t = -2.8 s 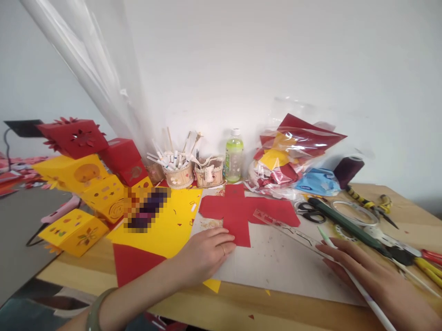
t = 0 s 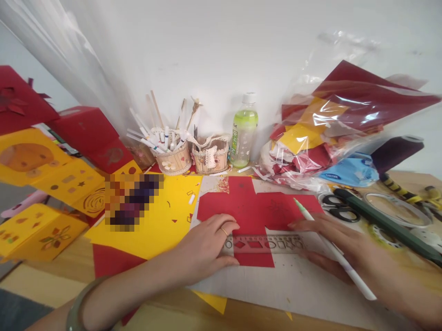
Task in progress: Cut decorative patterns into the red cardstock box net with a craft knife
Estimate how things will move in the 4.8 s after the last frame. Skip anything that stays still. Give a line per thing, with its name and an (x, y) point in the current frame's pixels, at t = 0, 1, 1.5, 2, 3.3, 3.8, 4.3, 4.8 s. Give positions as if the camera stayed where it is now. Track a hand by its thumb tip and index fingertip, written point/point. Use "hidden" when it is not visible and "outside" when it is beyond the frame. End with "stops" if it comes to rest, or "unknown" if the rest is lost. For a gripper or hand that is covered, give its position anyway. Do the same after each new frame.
clear plastic stencil ruler: (262, 243) (251, 243) (220, 240) (213, 242) (215, 240) (229, 240) (244, 239) (262, 239)
white pen-style tool with green tip: hidden (299, 251) (288, 248) (345, 242) (293, 241) (296, 248) (298, 254) (300, 261)
left hand: (237, 259)/(242, 230) (238, 256)/(240, 235) (237, 252)/(241, 234) (233, 249)/(240, 235) (241, 298)/(252, 286) (247, 297)/(253, 275) (249, 303)/(252, 277) (251, 304)/(254, 276)

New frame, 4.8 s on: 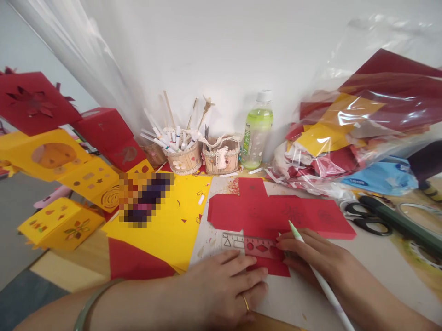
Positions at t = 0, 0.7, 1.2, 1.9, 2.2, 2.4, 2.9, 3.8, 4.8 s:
clear plastic stencil ruler: (276, 248) (279, 250) (281, 250) (282, 252) (283, 251) (283, 253) (287, 258) stops
white pen-style tool with green tip: (320, 277) (325, 276) (328, 280) (322, 280) (335, 278) (337, 280) (334, 274) (328, 262) (337, 281)
left hand: (263, 317)/(266, 287) (264, 318)/(267, 287) (263, 319)/(269, 287) (251, 267)/(255, 239) (249, 268)/(256, 246) (249, 266)/(254, 253) (247, 274)/(259, 263) (249, 279)/(261, 264) (252, 285)/(262, 264)
right hand: (293, 257)/(275, 248) (296, 257)/(282, 251) (298, 257)/(285, 247) (292, 255)/(280, 249) (304, 255)/(287, 246) (310, 259)/(287, 245) unknown

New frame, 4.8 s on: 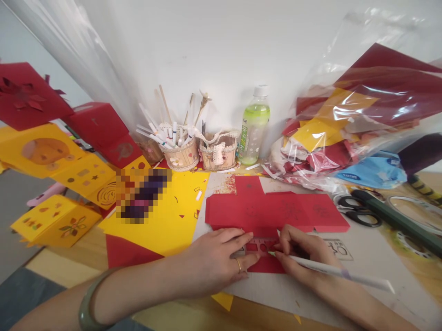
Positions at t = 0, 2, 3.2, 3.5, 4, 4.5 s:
white pen-style tool with green tip: (329, 269) (410, 207) (309, 242) (307, 243) (307, 243) (310, 251)
right hand: (277, 250)/(289, 257) (378, 199)/(389, 211) (277, 238)/(285, 247) (276, 240)/(283, 249) (274, 240)/(281, 248) (278, 246)/(282, 255)

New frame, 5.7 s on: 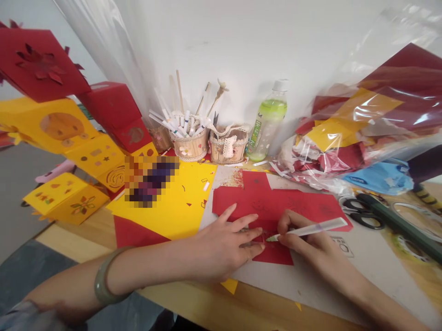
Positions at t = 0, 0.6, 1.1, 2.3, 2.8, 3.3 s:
white pen-style tool with green tip: (308, 230) (309, 235) (310, 238) (321, 237) hidden hidden
left hand: (247, 260)/(263, 247) (247, 259)/(263, 248) (246, 258)/(262, 246) (246, 258)/(263, 247) (249, 257)/(264, 250) (245, 240)/(257, 216)

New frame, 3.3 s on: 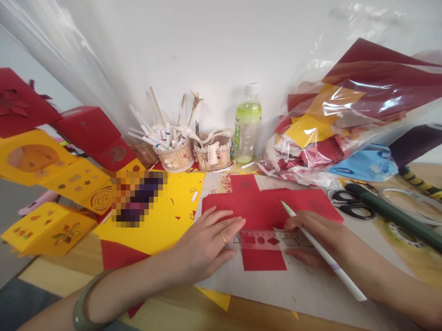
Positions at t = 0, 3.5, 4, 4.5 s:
clear plastic stencil ruler: (278, 240) (278, 252) (281, 256) (295, 264)
left hand: (234, 249)/(244, 222) (241, 255)/(253, 244) (241, 260)/(256, 245) (241, 263)/(255, 245)

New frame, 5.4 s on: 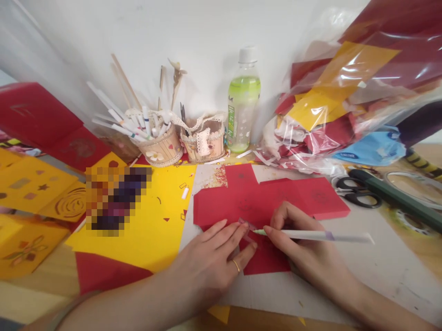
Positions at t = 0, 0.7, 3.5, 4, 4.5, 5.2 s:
clear plastic stencil ruler: (298, 265) (302, 266) (256, 237) stops
white pen-style tool with green tip: (314, 235) (376, 223) hidden (342, 222) (307, 246) (302, 250)
left hand: (235, 264)/(253, 245) (239, 263)/(253, 245) (236, 254)/(251, 240) stops
right hand: (266, 222)/(281, 235) (318, 195)/(298, 202) unknown

